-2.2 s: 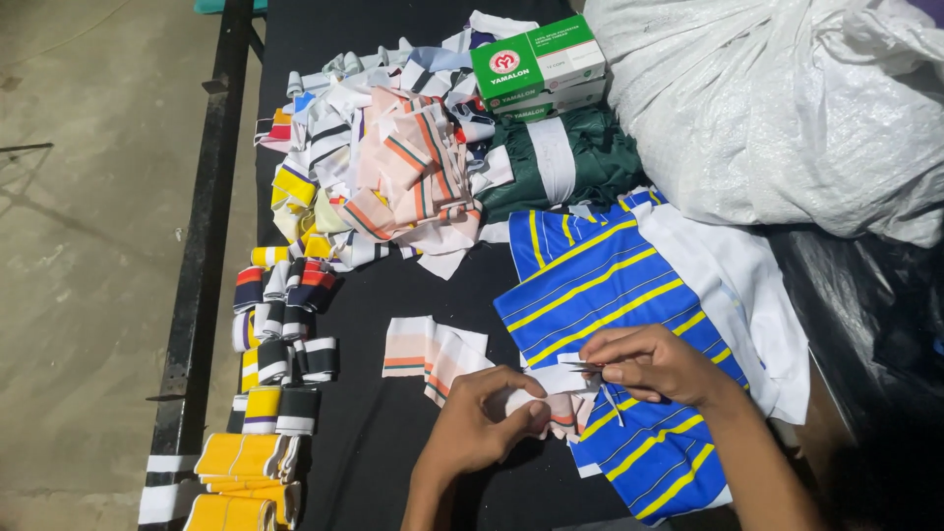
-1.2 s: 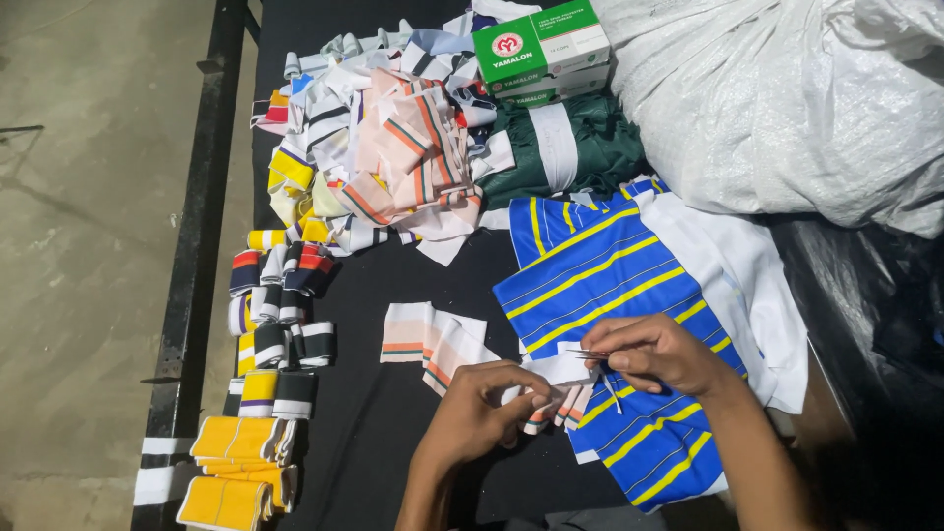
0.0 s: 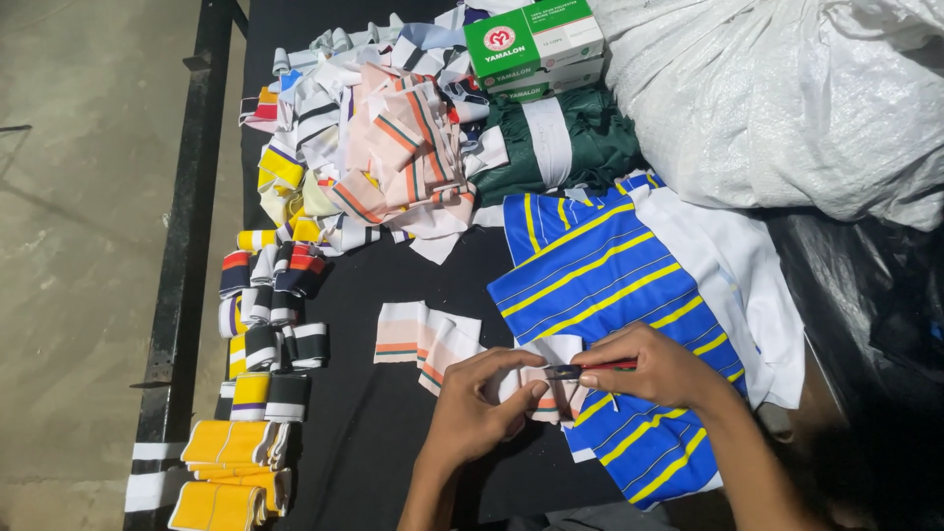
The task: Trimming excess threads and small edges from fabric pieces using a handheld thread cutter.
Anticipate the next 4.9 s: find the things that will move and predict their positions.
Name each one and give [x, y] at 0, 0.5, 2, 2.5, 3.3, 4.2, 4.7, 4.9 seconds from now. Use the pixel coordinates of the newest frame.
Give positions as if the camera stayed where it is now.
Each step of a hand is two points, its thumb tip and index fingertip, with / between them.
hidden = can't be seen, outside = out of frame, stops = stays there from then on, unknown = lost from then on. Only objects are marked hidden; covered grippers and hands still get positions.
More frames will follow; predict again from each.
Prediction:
right hand: [584, 380]/[568, 369] [577, 380]/[564, 370] [577, 381]/[560, 376] [575, 382]/[561, 378] [577, 381]/[560, 374] [606, 378]/[582, 383] [605, 363]/[577, 359] [600, 364]/[572, 361]

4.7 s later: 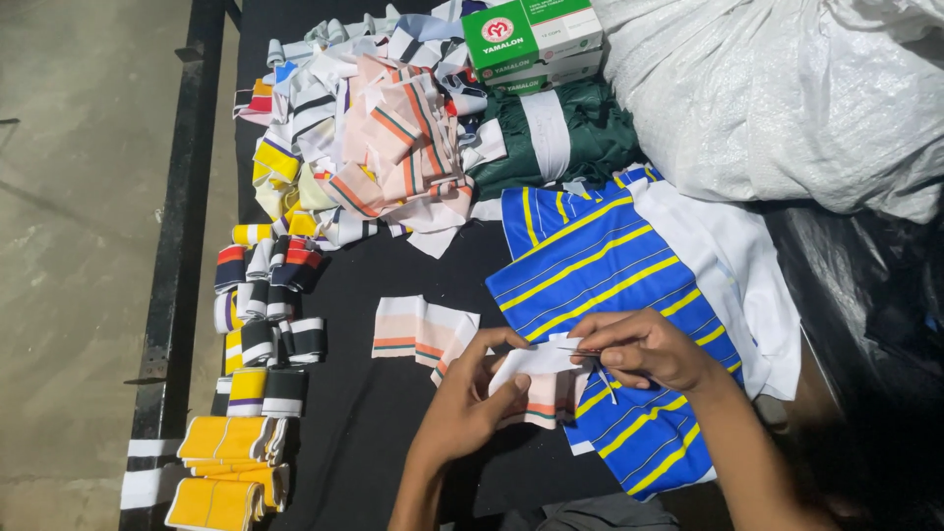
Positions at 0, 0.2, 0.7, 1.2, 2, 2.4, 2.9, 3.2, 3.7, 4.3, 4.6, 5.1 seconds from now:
left hand: [528, 377]/[526, 350] [525, 375]/[550, 372] [540, 372]/[542, 350] [541, 367]/[543, 345] [549, 374]/[550, 348] [550, 374]/[551, 348] [548, 372]/[549, 348] [549, 373]/[550, 347] [552, 373]/[552, 348] [557, 376]/[560, 351] stops
right hand: [604, 356]/[576, 352] [599, 356]/[571, 354] [587, 357]/[566, 347] [582, 363]/[564, 354] [578, 368]/[560, 360] stops

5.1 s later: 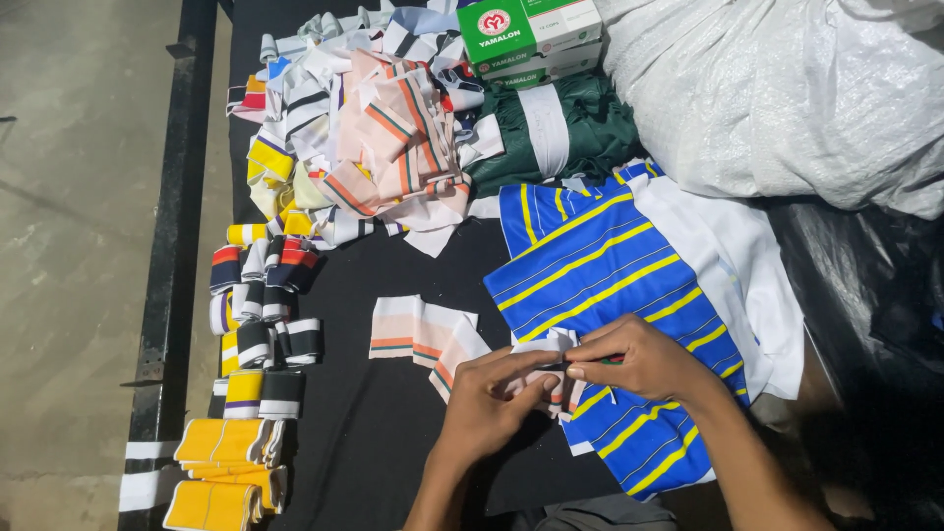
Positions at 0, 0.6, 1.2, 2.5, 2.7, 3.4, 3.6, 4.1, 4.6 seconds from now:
red-handled thread cutter: [577, 363] [577, 363] [590, 346] [583, 342] [584, 338] [580, 359] stops
left hand: [553, 378]/[557, 352] [554, 379]/[556, 352] [551, 380]/[547, 333] [537, 374]/[521, 375] [521, 366]/[545, 353] [539, 369]/[537, 354] [537, 366]/[536, 356] [540, 372]/[542, 361] [550, 376]/[550, 360]
right hand: [573, 372]/[559, 363] [573, 371]/[557, 362] [601, 355]/[568, 346] [596, 350]/[570, 342] [593, 347]/[569, 338] [581, 371]/[562, 355] stops

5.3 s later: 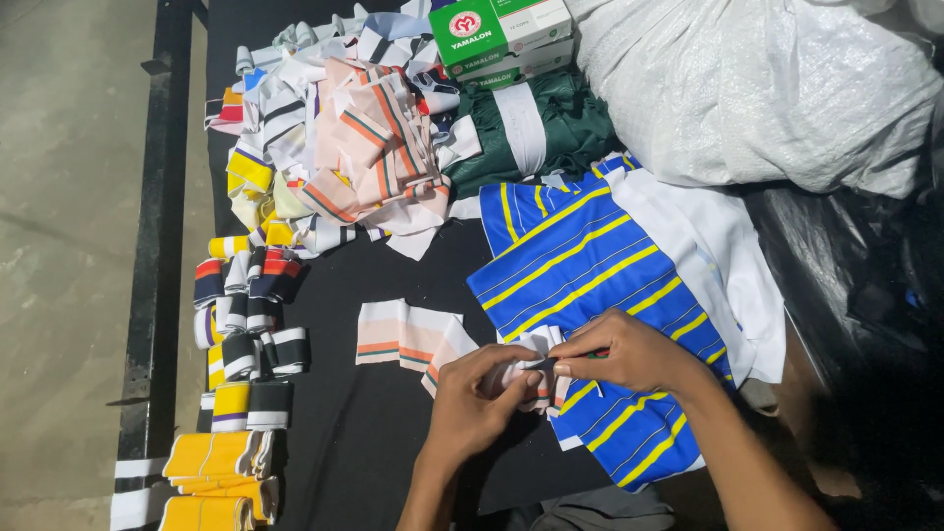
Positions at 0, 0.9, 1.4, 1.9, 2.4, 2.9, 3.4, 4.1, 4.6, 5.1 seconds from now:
left hand: [537, 373]/[535, 356] [539, 375]/[539, 359] [535, 373]/[538, 353] [530, 377]/[537, 356] [532, 381]/[535, 357] [537, 382]/[542, 360] [523, 375]/[534, 355] [521, 386]/[539, 355] stops
right hand: [559, 369]/[544, 359] [559, 370]/[543, 361] [561, 362]/[540, 355] [559, 364]/[539, 358] [560, 365]/[540, 356] [558, 368]/[538, 362] [558, 366]/[539, 359] [560, 371]/[539, 364] [558, 376]/[536, 370] [554, 377]/[544, 379]

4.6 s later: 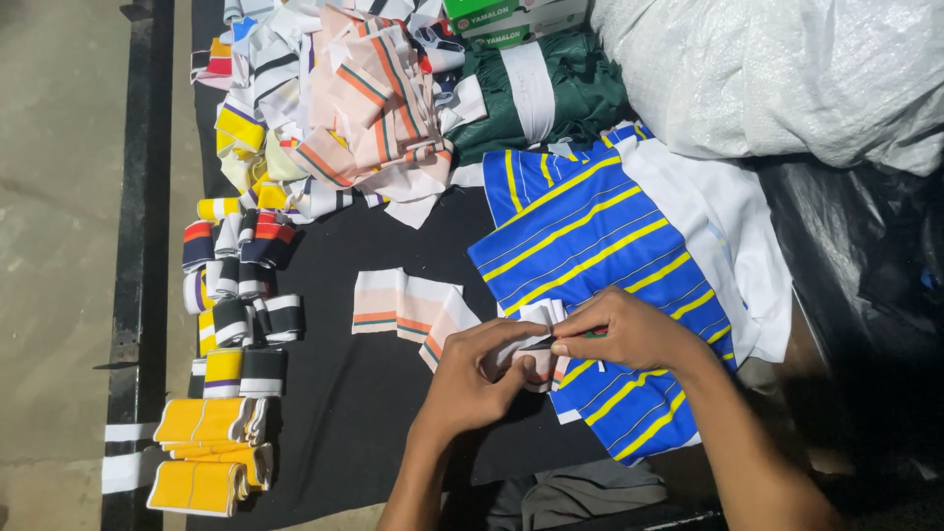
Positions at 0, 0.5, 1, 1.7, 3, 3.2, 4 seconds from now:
red-handled thread cutter: [562, 341] [561, 341] [564, 338] [562, 339] [569, 320] [563, 326] [565, 316]
left hand: [528, 362]/[546, 330] [530, 358]/[548, 328] [530, 360]/[545, 327] [532, 358]/[544, 325] [521, 349]/[517, 294] [533, 352]/[526, 298] [532, 339]/[524, 322]
right hand: [559, 351]/[537, 344] [556, 352]/[545, 353] [563, 348]/[548, 338] [559, 352]/[544, 343] [567, 328]/[545, 322] [535, 352]/[533, 340] [547, 332]/[538, 322]

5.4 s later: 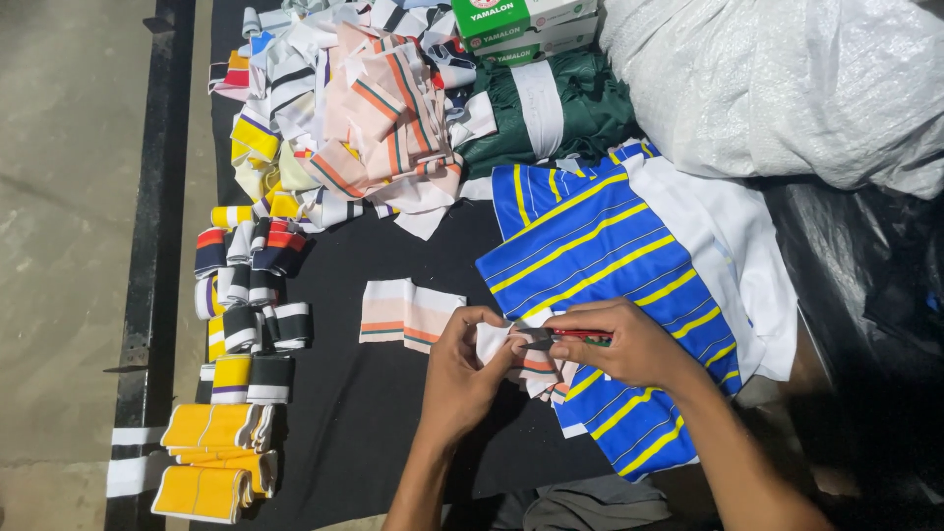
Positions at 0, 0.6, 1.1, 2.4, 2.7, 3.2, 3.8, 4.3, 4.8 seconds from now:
left hand: [521, 337]/[505, 326] [520, 339]/[503, 327] [526, 341]/[505, 323] [519, 339]/[502, 327] [518, 347]/[503, 336] [526, 347]/[510, 307] [516, 339]/[515, 326] [524, 350]/[511, 334] [522, 348]/[508, 335]

